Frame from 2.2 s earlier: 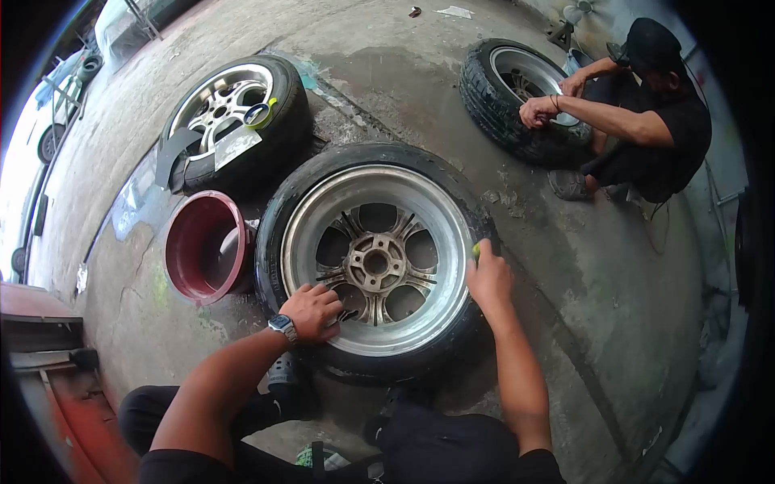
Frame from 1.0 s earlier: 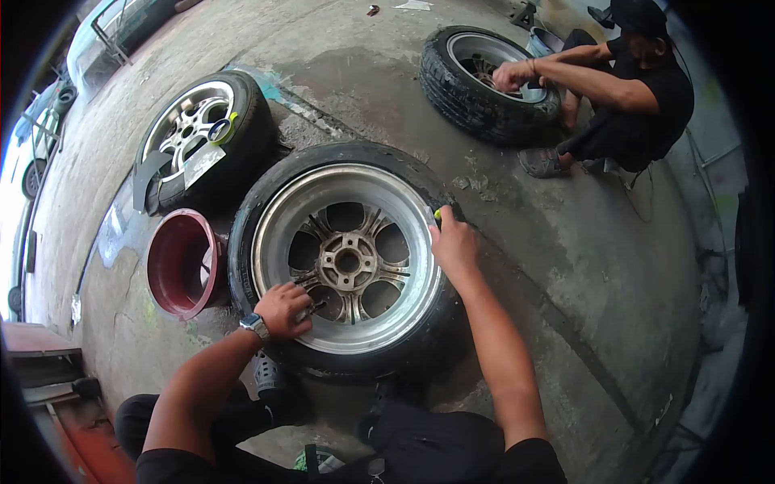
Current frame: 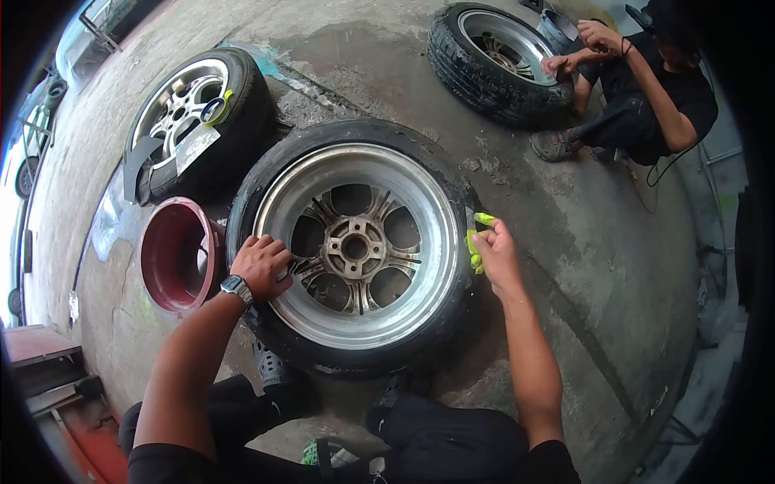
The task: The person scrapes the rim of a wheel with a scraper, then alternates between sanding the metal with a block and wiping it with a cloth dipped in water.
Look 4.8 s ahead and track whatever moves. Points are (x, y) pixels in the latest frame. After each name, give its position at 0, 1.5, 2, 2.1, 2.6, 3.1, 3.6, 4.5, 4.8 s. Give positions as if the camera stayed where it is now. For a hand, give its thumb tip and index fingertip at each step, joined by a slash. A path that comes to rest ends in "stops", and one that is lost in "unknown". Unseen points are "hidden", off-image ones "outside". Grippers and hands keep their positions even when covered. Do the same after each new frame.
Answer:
metal scraper with neon-green taped handle: (475, 236) (466, 242) (470, 221) (474, 216) (457, 203) (455, 210) (450, 213) (452, 215) (456, 209)
right hand: (471, 237)/(476, 225) (469, 238)/(468, 233) (475, 219)/(474, 209) (480, 211)/(477, 202) (458, 201)/(451, 193) stops

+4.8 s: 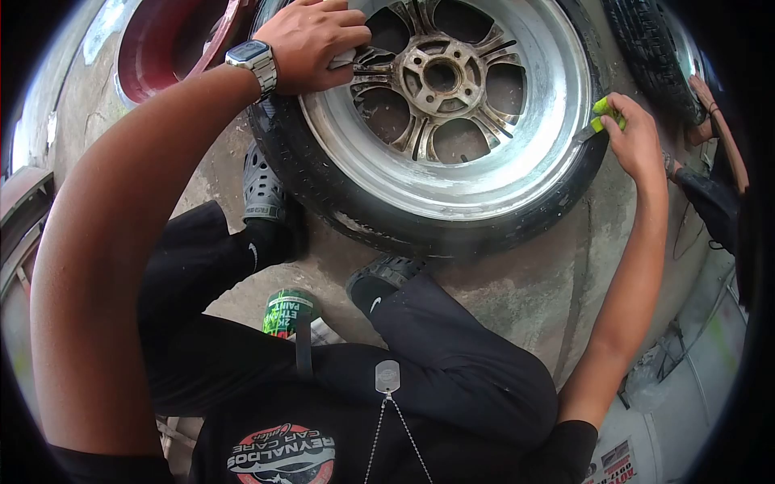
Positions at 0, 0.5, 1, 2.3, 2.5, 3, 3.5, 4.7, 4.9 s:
metal scraper with neon-green taped handle: (599, 121) (602, 126) (599, 119) (598, 153) (596, 146) (595, 154) (591, 151) (551, 185) (557, 181)
right hand: (605, 120)/(605, 107) (611, 128)/(613, 114) (605, 120)/(605, 107) (604, 151)/(604, 145) (602, 145)/(603, 138) (598, 156)/(598, 147) (598, 151)/(599, 143) (557, 188)/(562, 178) (560, 185)/(566, 175)

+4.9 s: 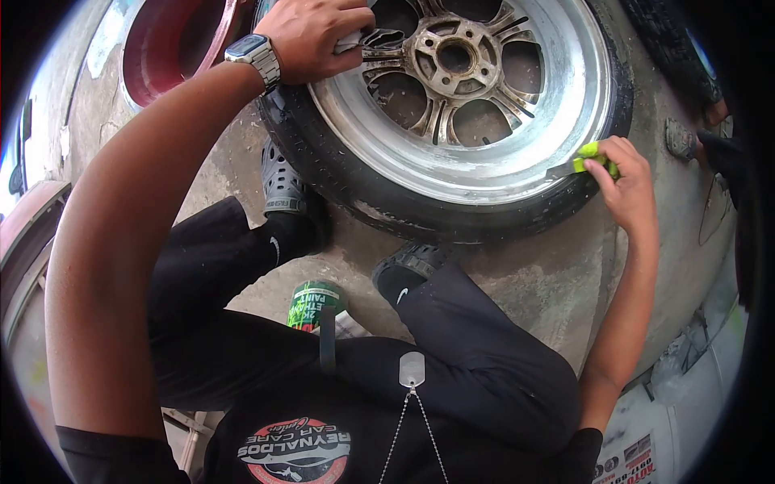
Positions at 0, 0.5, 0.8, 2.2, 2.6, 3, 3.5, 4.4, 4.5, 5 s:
metal scraper with neon-green taped handle: (582, 161) (568, 171) (557, 173) (580, 178) (577, 179) (574, 182) (570, 185) (567, 186) (576, 182) (576, 183)
left hand: (351, 54)/(357, 28) (349, 53)/(357, 28) (352, 47)/(367, 25) stops
right hand: (586, 165)/(591, 154) (580, 172)/(586, 159) (567, 175)/(572, 160) (586, 181)/(593, 175) (584, 182)/(592, 175) (584, 186)/(591, 180) (575, 190)/(583, 180) (570, 189)/(579, 183) (575, 188)/(586, 181) (577, 188)/(584, 182)

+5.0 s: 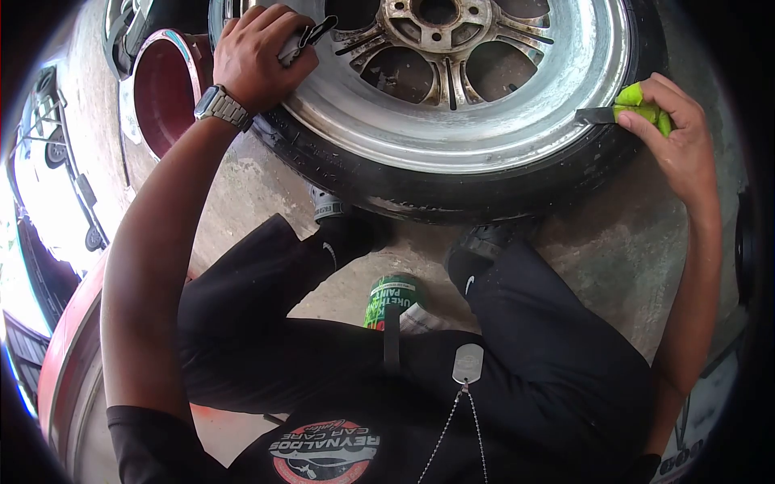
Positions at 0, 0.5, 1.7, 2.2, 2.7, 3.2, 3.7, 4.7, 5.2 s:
metal scraper with neon-green taped handle: (625, 110) (625, 104) (605, 111) (581, 137) (609, 97) (618, 74) (616, 33) outside (569, 9)
left hand: (303, 45)/(309, 23) (304, 46)/(309, 22) (304, 45)/(307, 22) (306, 46)/(307, 23) (306, 55)/(300, 28) (305, 63)/(307, 31) (305, 66)/(293, 41) (304, 64)/(295, 27) (303, 66)/(295, 28)
right hand: (628, 117)/(634, 106) (628, 111)/(637, 97) (609, 117)/(616, 101) (586, 137)/(591, 128) (610, 96)/(610, 88) (618, 78)/(622, 72) (622, 40)/(625, 33) outside (580, 5)/outside

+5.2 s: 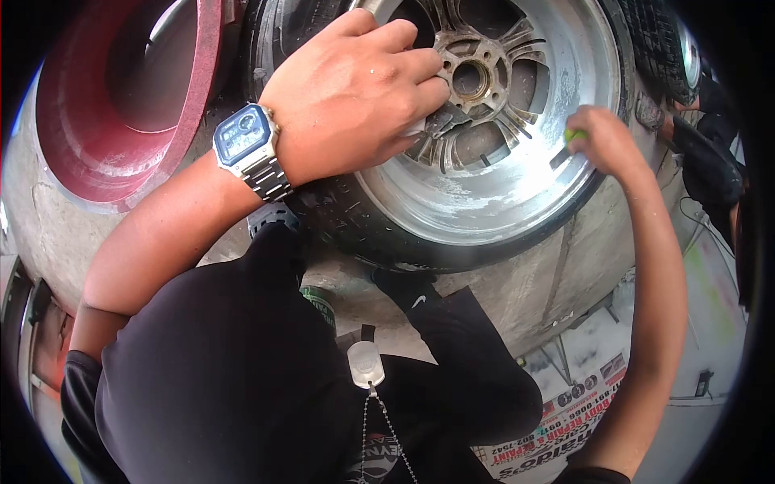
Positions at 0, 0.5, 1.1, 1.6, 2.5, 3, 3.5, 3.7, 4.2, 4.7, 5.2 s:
metal scraper with neon-green taped handle: (570, 143) (561, 165) (567, 187) (562, 195) (558, 168) (563, 161) (563, 155) (557, 158) (562, 152) (569, 150) (573, 190)
left hand: (395, 125)/(433, 90) (398, 125)/(431, 90) (413, 121)/(415, 99) (412, 121)/(418, 100) (412, 124)/(418, 100) (412, 125)/(419, 100) (412, 124)/(416, 98) (414, 123)/(420, 99) (411, 124)/(417, 101) (412, 122)/(418, 102) (400, 126)/(427, 93)
right hand: (580, 146)/(576, 131) (568, 169)/(566, 159) (567, 192)/(570, 193) (561, 201)/(561, 200) (567, 168)/(566, 157) (569, 164)/(566, 154) (568, 160)/(562, 149) (561, 164)/(560, 151) (570, 152)/(567, 141) (577, 153)/(572, 140) (570, 200)/(584, 193)

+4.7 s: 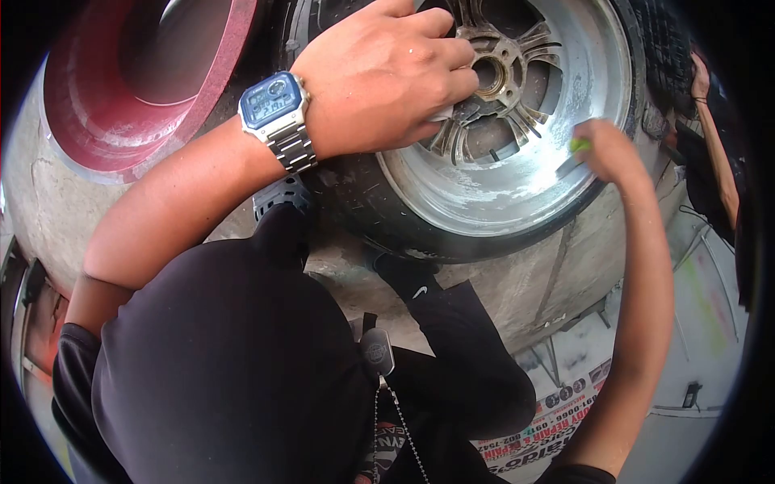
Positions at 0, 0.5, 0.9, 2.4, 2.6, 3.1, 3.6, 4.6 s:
metal scraper with neon-green taped handle: (578, 151) (579, 190) (567, 177) (552, 108) (555, 107) (557, 116) (561, 109) (558, 105)
folded piece of dark sandpaper: (460, 111) (461, 109) (460, 109) (450, 78) (448, 78) (444, 69) stops
left hand: (440, 109)/(448, 89) (425, 112)/(455, 83) (425, 112)/(460, 80) (418, 83)/(469, 64) (426, 85)/(465, 65) (421, 77)/(457, 54) (424, 78)/(452, 50) (430, 79)/(449, 47)
right hand: (585, 155)/(581, 142) (575, 200)/(590, 194) (565, 188)/(573, 178) (575, 119)/(559, 105) (579, 124)/(566, 107) (572, 131)/(561, 111) (580, 127)/(565, 112) (579, 119)/(563, 102)

